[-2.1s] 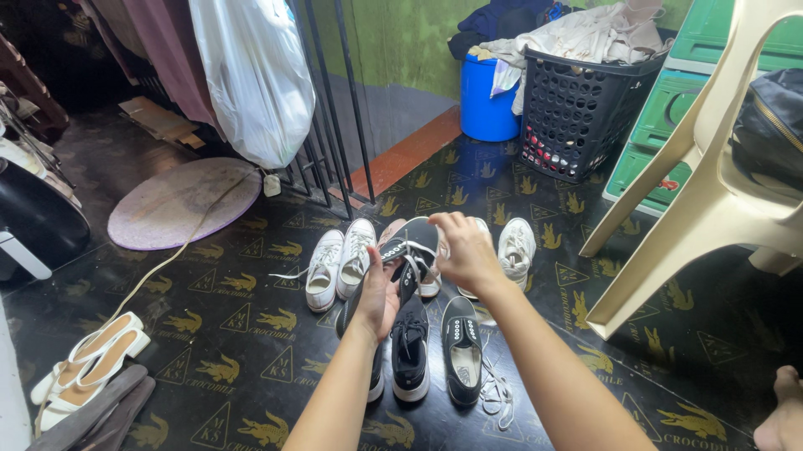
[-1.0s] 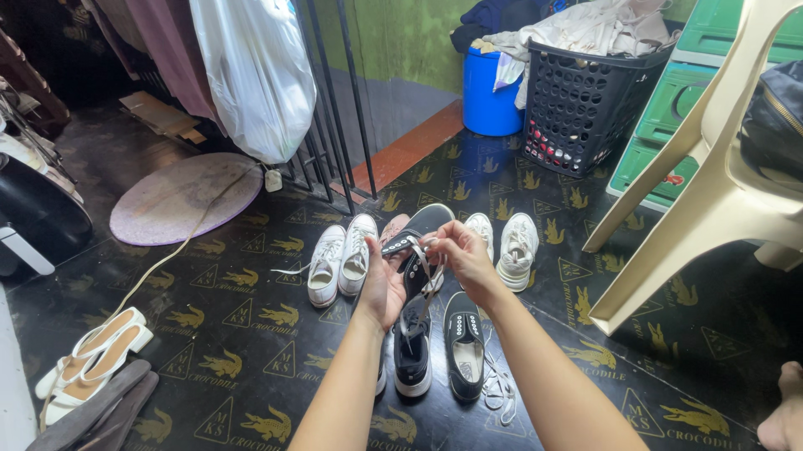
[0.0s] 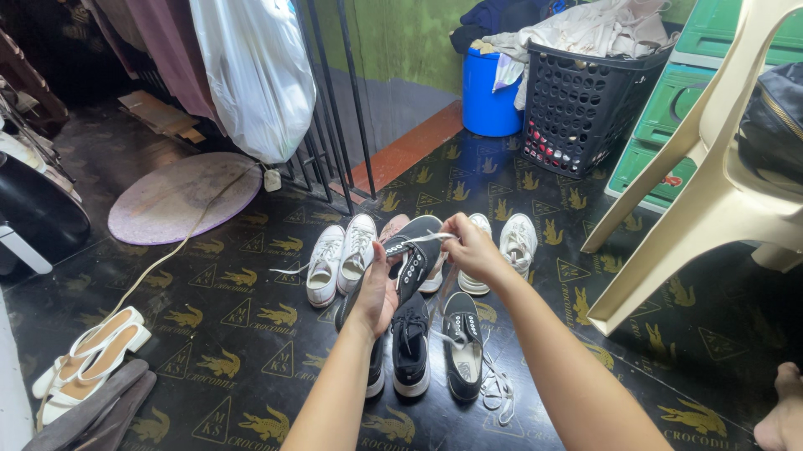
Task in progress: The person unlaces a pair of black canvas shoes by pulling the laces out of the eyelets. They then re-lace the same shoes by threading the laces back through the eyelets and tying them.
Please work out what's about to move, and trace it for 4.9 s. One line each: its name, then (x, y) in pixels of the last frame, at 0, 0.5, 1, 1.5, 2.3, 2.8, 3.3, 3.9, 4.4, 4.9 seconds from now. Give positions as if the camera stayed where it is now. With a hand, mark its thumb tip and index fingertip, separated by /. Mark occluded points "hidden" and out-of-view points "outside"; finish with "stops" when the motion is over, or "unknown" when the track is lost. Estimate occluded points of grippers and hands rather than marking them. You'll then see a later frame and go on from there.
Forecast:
black canvas shoe: (412, 257) (416, 268) (424, 254) (491, 270) (509, 338) stops
white shoelace: (424, 241) (450, 231) (450, 335) (504, 361) (521, 400) (534, 401) (568, 300) (572, 330) (568, 336) (568, 336)
white shoelace: (497, 392) (497, 392) (497, 392) (497, 392) (504, 391) (532, 426) (536, 389) (562, 335) (553, 350) (550, 317)
left hand: (372, 244)/(409, 244) (386, 250)/(422, 252) (370, 242)/(416, 238) (469, 252)/(486, 265) (515, 448)/(506, 426) outside (531, 407)/(529, 401) (568, 355)/(568, 339) (498, 397)/(505, 367) (476, 400)/(476, 380)
right hand: (441, 240)/(444, 233) (444, 202)/(445, 207) (435, 305)/(446, 277) (502, 293)/(504, 299) (519, 353)/(522, 361) (513, 350)/(521, 355) (546, 245)/(543, 247) (579, 303)/(578, 308) (519, 419)/(523, 407) (539, 291)/(538, 291)

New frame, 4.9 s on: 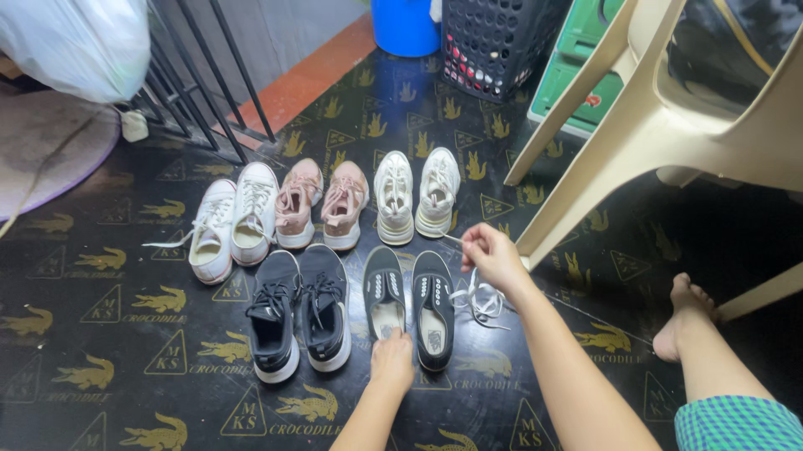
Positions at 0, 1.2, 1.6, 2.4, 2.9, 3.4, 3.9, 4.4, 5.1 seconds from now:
white shoelace: (474, 286) (461, 279) (460, 277) (456, 283) (456, 283) (456, 283) (464, 276) stops
left hand: (406, 364)/(406, 343) (386, 286)/(385, 280) (395, 299)/(385, 279) (379, 285)/(381, 278) (381, 288)/(382, 281) (383, 288)/(384, 281) (387, 288)/(384, 282) (394, 292)/(389, 277) (392, 292)/(391, 278)
right hand: (465, 244)/(464, 245) (406, 270)/(405, 268) (411, 272)/(406, 271) (402, 278)/(403, 277) (403, 278)/(404, 278) (400, 279)/(401, 277) (408, 265)/(408, 265) (406, 276)/(404, 273) (405, 273)/(407, 261)

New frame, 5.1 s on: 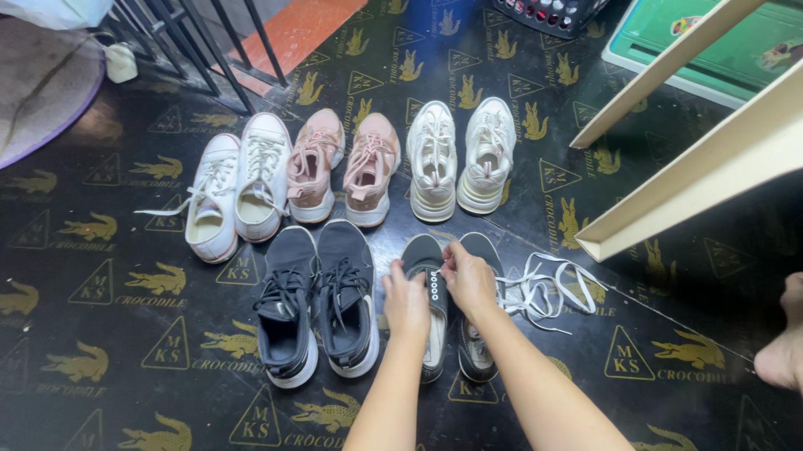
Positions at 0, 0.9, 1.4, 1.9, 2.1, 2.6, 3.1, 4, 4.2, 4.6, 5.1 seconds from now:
black canvas shoe: (429, 301) (429, 343) (425, 350) (425, 350) (424, 344) (442, 325) (443, 325) (441, 323) stops
white shoelace: (521, 294) (472, 224) (454, 215) (340, 251) (395, 267) (381, 271) (372, 274) (374, 276) (375, 275) (374, 276) (369, 270)
left hand: (426, 291)/(425, 275) (442, 340)/(435, 334) (431, 252)/(440, 269) (210, 241)/(248, 215) (372, 239)/(385, 225) (411, 285)/(414, 283) (415, 288)/(412, 288) (421, 285)/(422, 281) (431, 291)/(426, 280) (422, 296)/(423, 280) (412, 291)/(419, 281)
right hand: (443, 270)/(447, 256) (487, 163)/(474, 156) (472, 116)/(458, 91) (434, 259)/(422, 242) (434, 313)/(441, 298) (447, 296)/(450, 286) (440, 300)/(438, 276) (440, 298)/(440, 285) (436, 294)/(440, 286) (439, 295)/(441, 289) (438, 292)/(434, 285)

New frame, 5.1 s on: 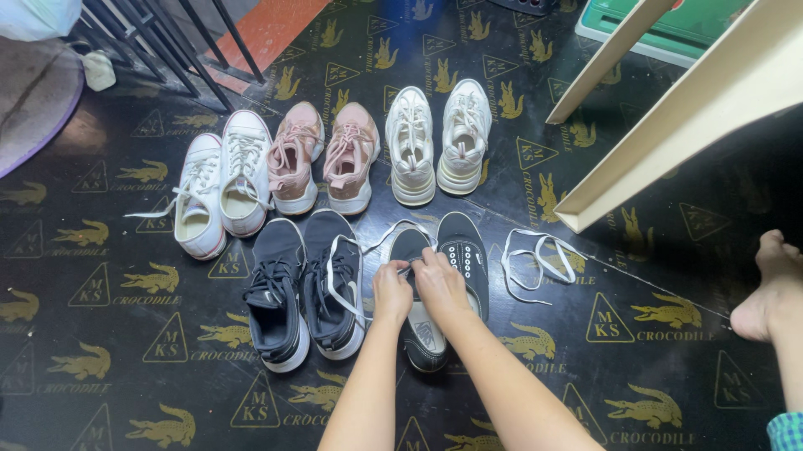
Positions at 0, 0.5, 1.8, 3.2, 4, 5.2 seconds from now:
white shoelace: (354, 257) (357, 258) (356, 257) (407, 237) (416, 239) (412, 246)
left hand: (398, 275)/(405, 265) (401, 279)/(406, 268) (402, 285)/(409, 266) (417, 253)/(413, 247) (429, 251)/(422, 244) (411, 211)/(410, 207)
right hand: (422, 274)/(417, 267) (417, 273)/(419, 271) (426, 279)/(420, 269) (446, 241)/(443, 215) (443, 245)/(447, 212) (438, 251)/(447, 246)

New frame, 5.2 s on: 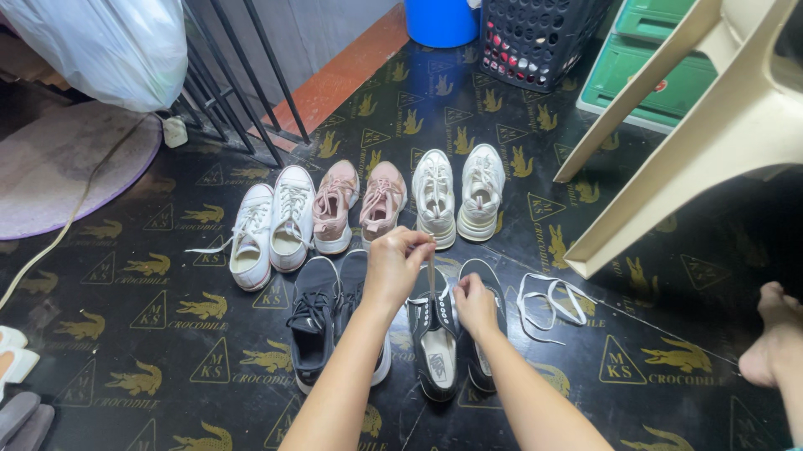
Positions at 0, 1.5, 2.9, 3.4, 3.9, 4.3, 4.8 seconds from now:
black canvas shoe: (434, 332) (434, 332) (428, 332) (423, 300) (428, 338) stops
white shoelace: (432, 278) (424, 281) (426, 279) (434, 305) (415, 243) (420, 273) (420, 303)
left hand: (431, 244)/(430, 241) (422, 251)/(424, 250) (430, 225)/(427, 231) (451, 379)/(450, 380) (412, 178)/(411, 177) (393, 193)/(392, 185) (399, 308)/(392, 289)
right hand: (455, 286)/(463, 283) (447, 267)/(441, 263) (433, 318)/(426, 308) (433, 289)/(433, 288) (438, 234)/(428, 240) (445, 202)/(432, 211) (447, 297)/(444, 272)

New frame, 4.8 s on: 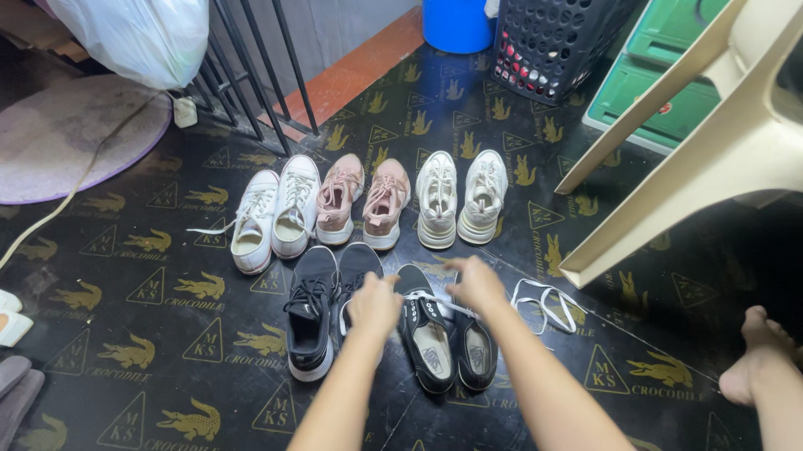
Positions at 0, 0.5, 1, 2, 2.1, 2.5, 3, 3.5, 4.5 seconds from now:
black canvas shoe: (425, 328) (425, 324) (425, 327) (427, 328) (427, 328) (426, 331) (426, 331) (423, 326) (333, 166)
white shoelace: (420, 296) (418, 297) (419, 297) (419, 294) (417, 296) (432, 286) (422, 311) (377, 305) (397, 188)
left hand: (401, 299)/(395, 280) (417, 305)/(410, 310) (412, 292)/(408, 295) (414, 299)/(410, 302) (409, 294)/(408, 302) (433, 311)/(429, 313) (381, 283)/(368, 264) (427, 311)/(437, 314) (358, 172)/(371, 163)
right hand: (447, 291)/(446, 267) (428, 305)/(434, 302) (429, 307)/(435, 305) (436, 284)/(436, 290) (440, 282)/(439, 289) (437, 275)/(444, 280) (428, 270)/(429, 266) (435, 310)/(449, 322) (515, 189)/(501, 181)

